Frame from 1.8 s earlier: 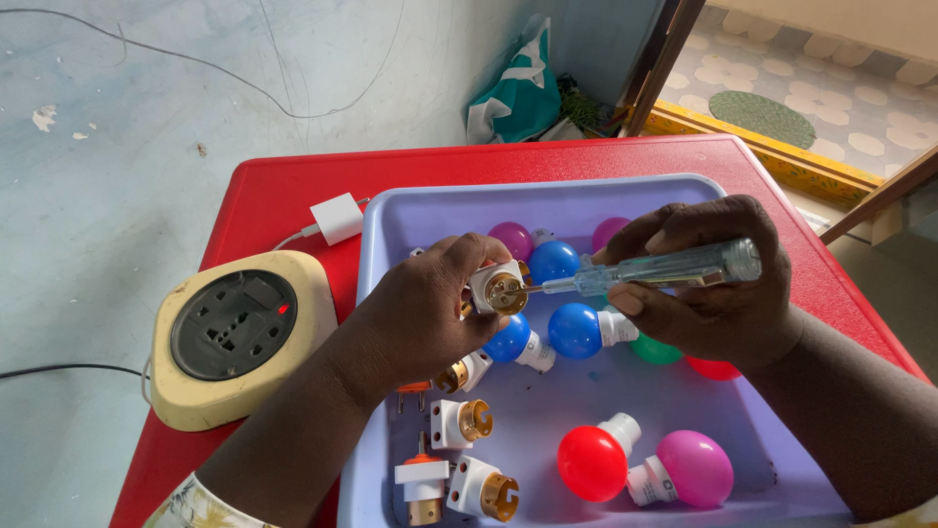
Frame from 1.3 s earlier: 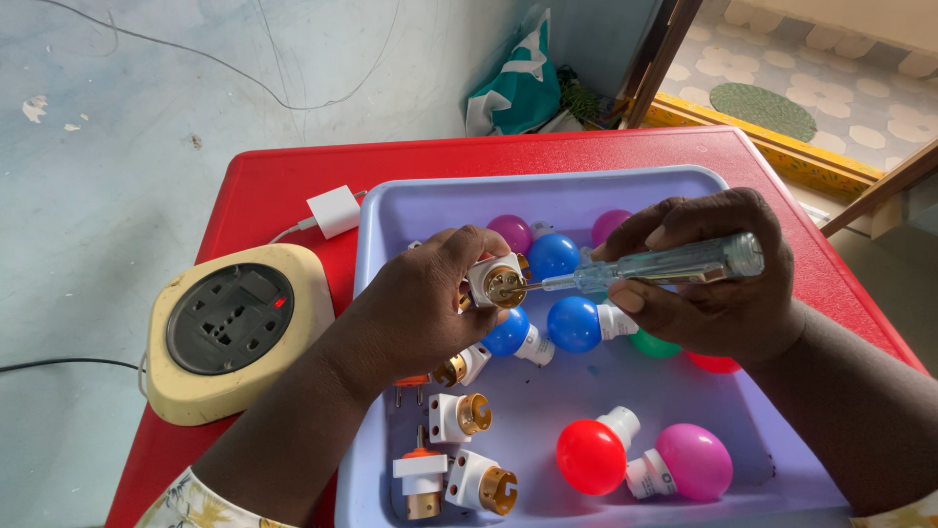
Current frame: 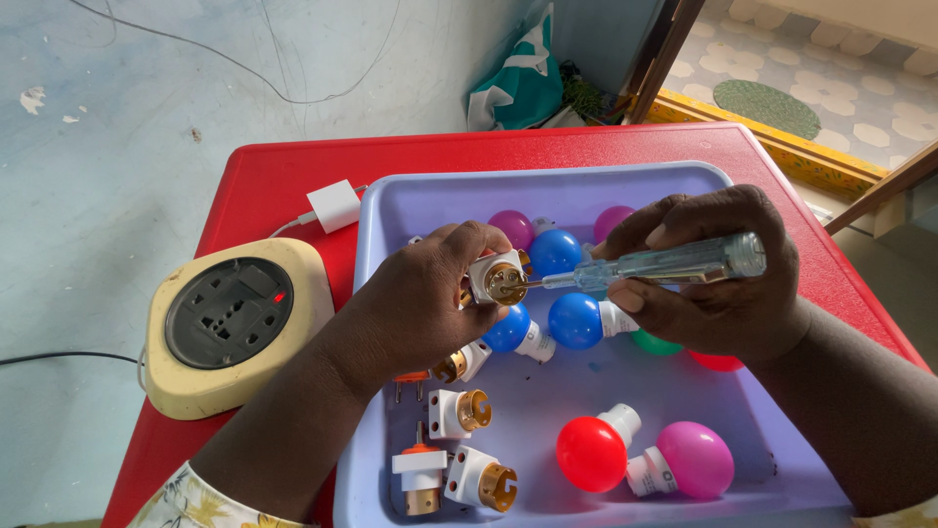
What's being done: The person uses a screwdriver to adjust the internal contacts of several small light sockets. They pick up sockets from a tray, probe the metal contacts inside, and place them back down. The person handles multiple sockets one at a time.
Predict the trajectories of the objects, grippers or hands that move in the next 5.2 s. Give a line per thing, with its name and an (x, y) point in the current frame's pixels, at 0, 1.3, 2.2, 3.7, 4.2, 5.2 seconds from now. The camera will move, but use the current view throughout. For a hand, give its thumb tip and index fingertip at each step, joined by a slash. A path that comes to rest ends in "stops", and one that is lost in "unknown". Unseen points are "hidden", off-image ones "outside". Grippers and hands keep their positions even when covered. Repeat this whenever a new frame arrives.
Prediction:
clear blue tester screwdriver: (655, 265) (655, 261) (657, 266) (679, 264) (668, 269) (663, 258)
white and brass bulb socket: (498, 279) (500, 278) (499, 278) (517, 383) stops
blue light bulb: (511, 330) (511, 330) (511, 330) (511, 330) (508, 321) (499, 269)
left hand: (509, 314)/(503, 251) (512, 314)/(504, 252) (510, 315)/(501, 252) (505, 423)/(533, 354) (507, 354)/(526, 283) (510, 301)/(503, 236)
right hand: (623, 294)/(666, 231) (623, 285)/(667, 223) (626, 295)/(668, 228) (648, 286)/(683, 229) (639, 292)/(671, 239) (634, 287)/(659, 230)

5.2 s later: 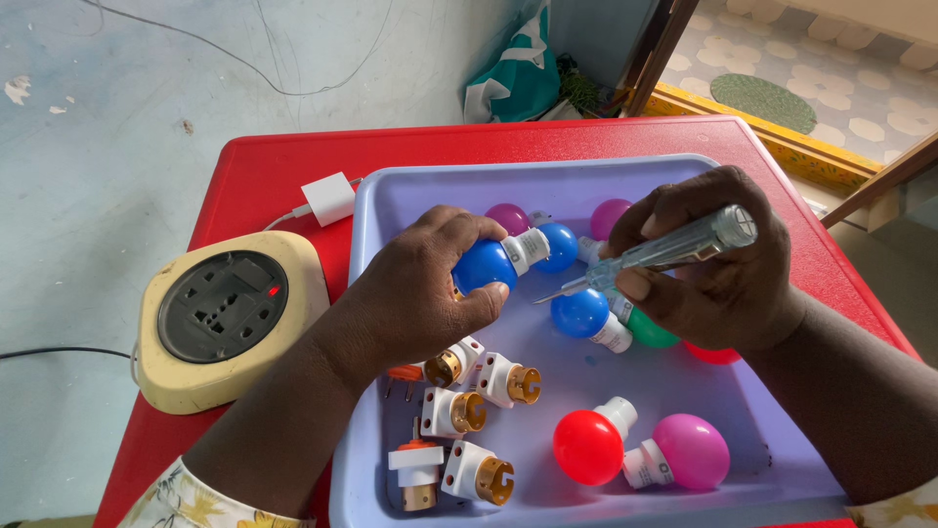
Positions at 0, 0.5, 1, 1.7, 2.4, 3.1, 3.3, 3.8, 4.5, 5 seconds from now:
clear blue tester screwdriver: (660, 254) (652, 245) (685, 200) (680, 202) (683, 199) (678, 201) (678, 201) (678, 202) (668, 219) (662, 218)
blue light bulb: (495, 264) (497, 275) (497, 280) (492, 287) (494, 275) (496, 282) stops
left hand: (507, 297)/(500, 233) (522, 313)/(517, 247) (514, 314)/(512, 257) (508, 301)/(517, 253) (513, 304)/(517, 243) (510, 315)/(519, 259) stops
right hand: (630, 283)/(656, 225) (622, 274)/(656, 212) (685, 209)/(714, 171) (676, 215)/(704, 178) (685, 208)/(709, 175) (682, 212)/(708, 172) (681, 214)/(713, 172) (674, 215)/(704, 176) (663, 235)/(696, 191) (658, 237)/(688, 193)

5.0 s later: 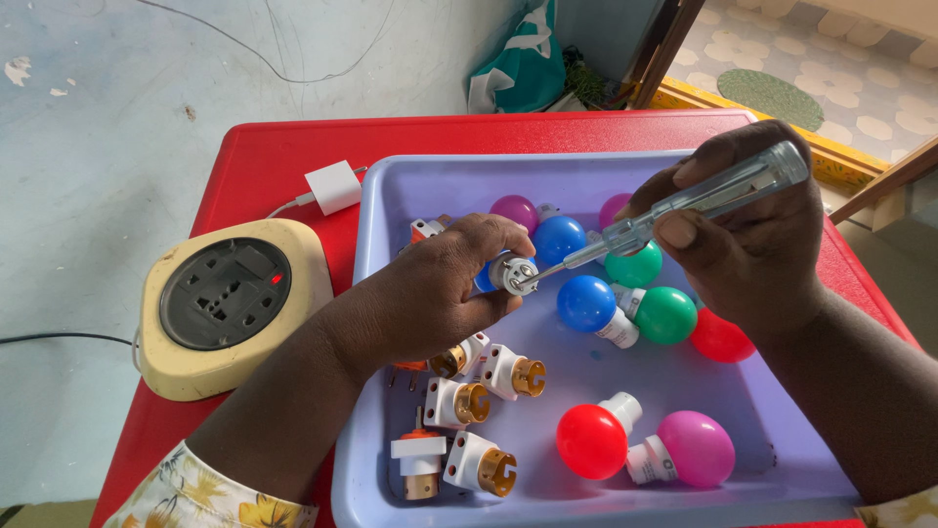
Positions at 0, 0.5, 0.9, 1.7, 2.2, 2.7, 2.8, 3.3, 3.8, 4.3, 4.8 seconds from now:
clear blue tester screwdriver: (676, 210) (676, 208) (688, 196) (685, 202) (672, 210) (672, 209) (671, 209) (681, 204) (691, 195) (692, 198) (677, 205)
blue light bulb: (504, 274) (505, 275) (505, 275) (504, 275) (504, 276) (504, 276) (504, 276) (504, 274) (505, 275) (508, 291) (531, 331)
left hand: (517, 307)/(528, 252) (518, 308)/(528, 251) (518, 308)/(528, 255) (517, 307)/(527, 253) (518, 307)/(529, 253) (518, 309)/(528, 253) (518, 309)/(529, 252) (517, 308)/(527, 255) (517, 307)/(527, 254) (517, 315)/(534, 269) (491, 290)/(508, 275)
right hand: (672, 228)/(703, 184) (671, 222)/(706, 181) (683, 213)/(714, 171) (679, 217)/(710, 174) (666, 233)/(697, 182) (665, 230)/(697, 182) (664, 227)/(696, 179) (680, 220)/(710, 170) (689, 212)/(719, 169) (686, 215)/(720, 171) (664, 222)/(698, 175)

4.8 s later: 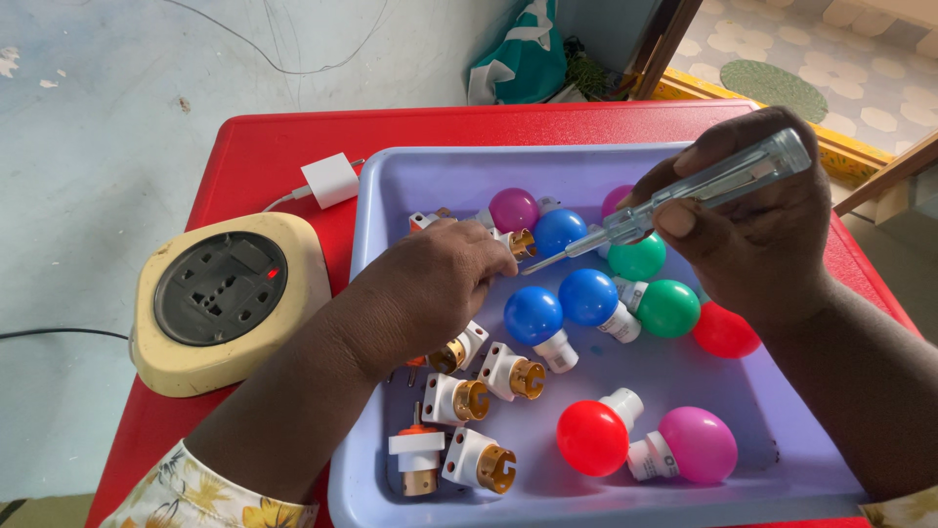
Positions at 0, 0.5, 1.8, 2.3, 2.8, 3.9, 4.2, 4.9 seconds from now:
white and brass bulb socket: hidden hidden (506, 268) (493, 264) (474, 261) (493, 263) (502, 265) (503, 266)
left hand: (490, 285)/(508, 270) (482, 307)/(463, 255) (510, 299)/(539, 230) (493, 295)/(510, 228) (471, 284)/(502, 198) (496, 287)/(519, 235) (506, 300)/(519, 243) (515, 300)/(518, 241)
right hand: (666, 215)/(701, 166) (661, 225)/(694, 164) (676, 202)/(713, 158) (676, 207)/(711, 163) (672, 205)/(706, 157) (674, 210)/(709, 158) (663, 212)/(704, 164) (638, 241)/(684, 178)

